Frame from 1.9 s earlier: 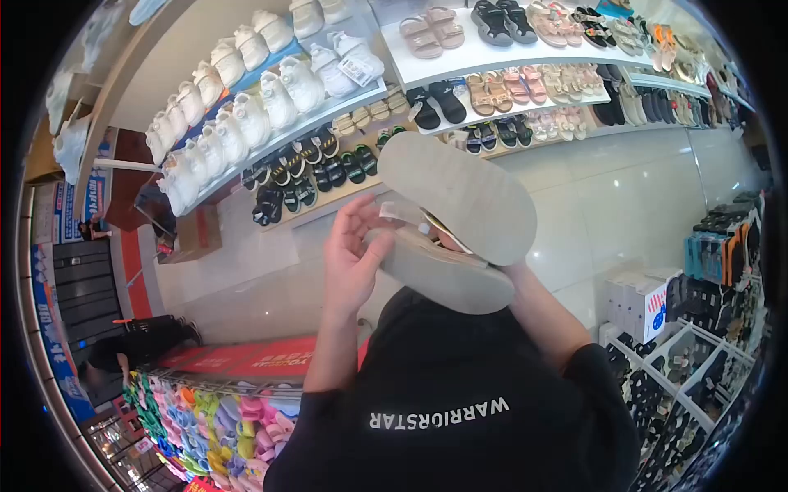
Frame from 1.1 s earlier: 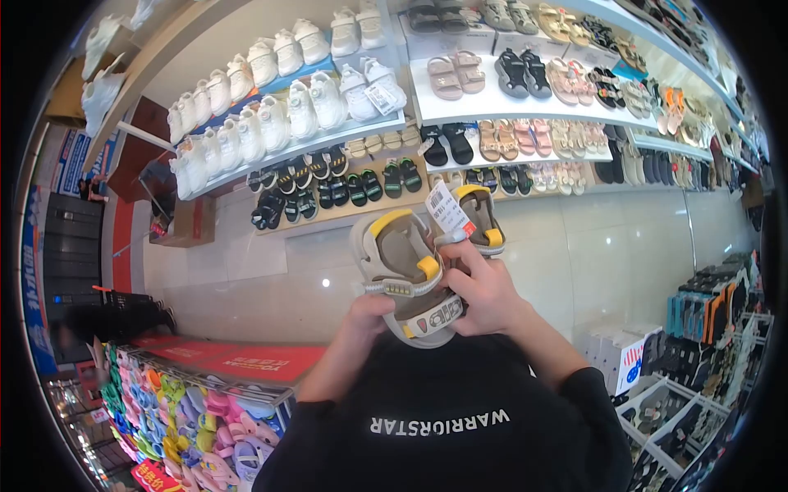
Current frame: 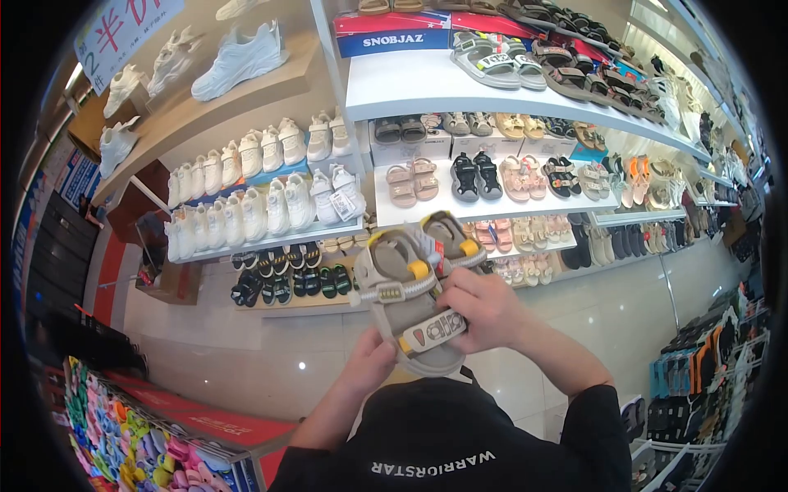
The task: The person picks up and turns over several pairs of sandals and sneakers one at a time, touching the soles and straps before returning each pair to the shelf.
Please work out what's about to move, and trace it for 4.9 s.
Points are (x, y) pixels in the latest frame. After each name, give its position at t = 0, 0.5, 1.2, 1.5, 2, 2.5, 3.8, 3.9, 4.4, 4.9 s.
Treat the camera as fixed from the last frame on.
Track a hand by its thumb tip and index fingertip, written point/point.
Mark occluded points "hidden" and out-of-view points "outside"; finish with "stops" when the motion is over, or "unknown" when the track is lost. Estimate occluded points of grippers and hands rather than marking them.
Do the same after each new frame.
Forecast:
pair of gray sandals with yellow trim: (421, 288) (402, 71) (401, 54) (398, 55) (384, 84) stops
pair of dusty beige strap sandals: (412, 182) (412, 182) (412, 182) (412, 182) (412, 182) (411, 185) (441, 261) stops
left hand: (392, 338)/(407, 310) (379, 216)/(350, 157) (399, 83)/(376, 55) (394, 88)/(373, 53) (373, 137)/(341, 116) (384, 260)/(382, 243) (419, 237)/(421, 226) (417, 238)/(419, 227) stops
right hand: (442, 324)/(448, 306) (412, 83)/(414, 67) (386, 52)/(400, 50) (387, 47)/(399, 47) (426, 187)/(425, 174) (406, 201)/(410, 187) (471, 242)/(446, 235) (467, 241)/(443, 234) unknown

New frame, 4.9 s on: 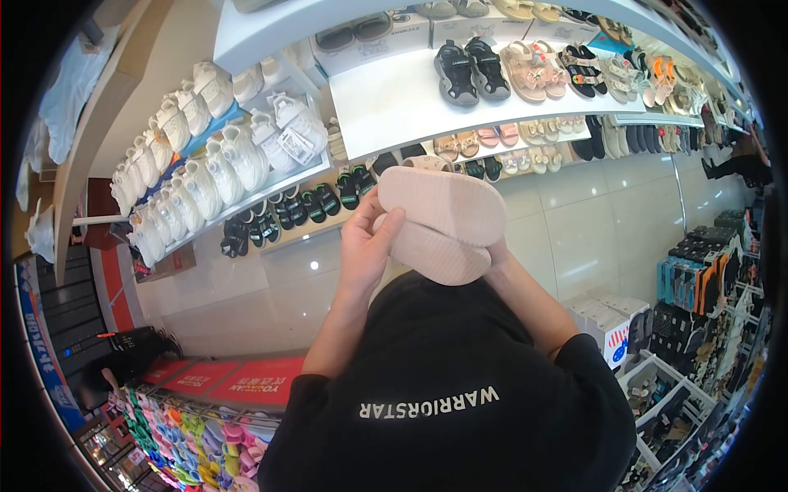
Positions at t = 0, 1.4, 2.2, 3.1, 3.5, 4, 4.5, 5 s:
pair of dusty beige strap sandals: (440, 223) (421, 236) (406, 198) (372, 106) stops
left hand: (399, 215)/(397, 192) (391, 274)/(412, 230) (372, 236)/(401, 224) (320, 249)/(348, 234) (323, 253)/(350, 241) unknown
right hand: (477, 200)/(439, 189) (433, 274)/(430, 254) (412, 221)/(420, 210) (372, 129)/(377, 110) (375, 130)/(378, 109) (388, 119)/(393, 100) (464, 83)/(465, 53) (456, 81)/(473, 69)

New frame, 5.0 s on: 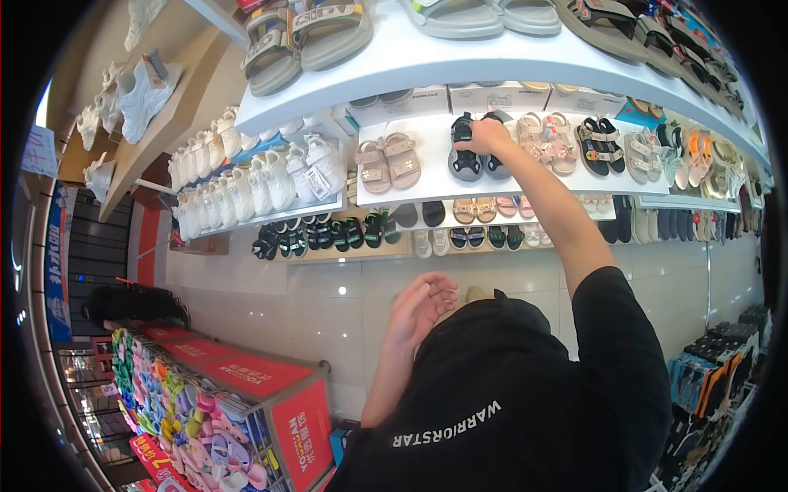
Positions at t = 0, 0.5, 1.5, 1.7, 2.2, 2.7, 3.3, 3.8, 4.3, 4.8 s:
pair of black closed-toe sandals with gray soles: (478, 148) (509, 235) (518, 251) (513, 251) (504, 268) (528, 261) (516, 250) (532, 235) (508, 241) (477, 244)
left hand: (423, 285)/(441, 275) (464, 270)/(484, 264) (505, 270)/(485, 225) (494, 262)/(484, 227) (482, 262)/(496, 249) (525, 301)/(516, 225) (500, 299)/(499, 219) (523, 296)/(528, 231) (498, 278)/(499, 226) (471, 277)/(458, 232)
right hand: (456, 150)/(478, 139) (534, 202)/(511, 201) (559, 232)/(528, 218) (546, 246)/(523, 239) (524, 284)/(533, 259) (535, 309)/(558, 277) (525, 303)/(545, 279) (559, 223)/(545, 220) (536, 228)/(527, 230) (506, 224)/(504, 235)

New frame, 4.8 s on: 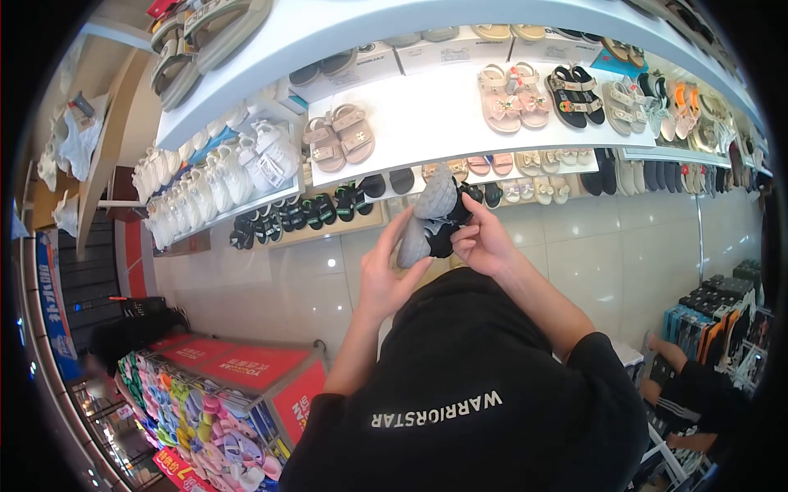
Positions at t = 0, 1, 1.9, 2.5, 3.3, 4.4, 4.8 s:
pair of black closed-toe sandals with gray soles: (435, 219) (422, 222) (433, 207) (421, 117) (417, 110) stops
pair of light pink sandals with bows: (513, 97) (513, 97) (513, 97) (513, 97) (515, 103) (552, 189) (584, 203)
left hand: (427, 260)/(406, 211) (411, 252)/(381, 217) (422, 253)/(391, 216) (389, 280)/(383, 237) (429, 253)/(439, 226) (537, 193)/(542, 183) (594, 207)/(560, 165)
right hand: (466, 194)/(464, 207) (470, 212)/(463, 223) (470, 199)/(472, 203) (401, 107)/(414, 106) (478, 87)/(484, 74) (595, 180)/(573, 173) (630, 182)/(603, 176)

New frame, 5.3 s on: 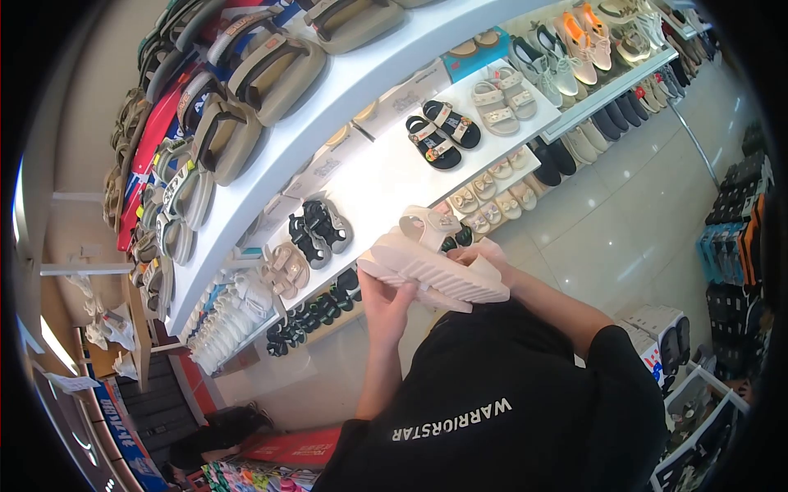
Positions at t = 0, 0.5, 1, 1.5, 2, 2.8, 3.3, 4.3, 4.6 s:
pair of light pink sandals with bows: (433, 261) (429, 269) (442, 269) (438, 276) (434, 270) (435, 276) (422, 272) stops
left hand: (411, 279)/(379, 247) (412, 284)/(382, 256) (428, 279)/(396, 258) (419, 285)/(395, 265) (412, 281)/(387, 259) (423, 283)/(402, 261) (369, 287)/(398, 254) (371, 277)/(401, 250) (364, 277)/(406, 252)
right hand: (454, 271)/(440, 268) (452, 291)/(453, 290) (465, 290)/(456, 284) (454, 289)/(438, 276) (450, 283)/(437, 277) (447, 294)/(446, 283) (443, 315)/(434, 291) (444, 312)/(437, 286) (436, 305)/(438, 281)

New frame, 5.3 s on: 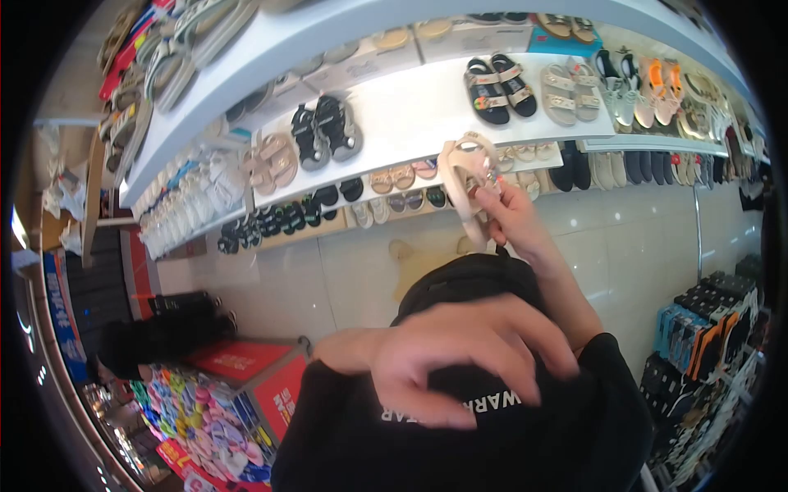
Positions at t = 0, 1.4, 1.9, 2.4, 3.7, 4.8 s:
pair of light pink sandals with bows: (470, 184) (401, 112) (407, 109) stops
pair of black sandals with cream straps: (499, 89) (499, 89) (496, 88) (511, 114) (543, 231) (538, 227)
left hand: (469, 414)/(523, 392) outside (478, 315)/(490, 291) (510, 236)/(509, 220) (525, 241)/(501, 199) (520, 243)/(488, 198)
right hand: (478, 192)/(472, 200) (399, 129)/(405, 106) (492, 111)/(495, 94) (512, 133)/(516, 132) (576, 239)/(568, 247) (578, 241)/(571, 242)

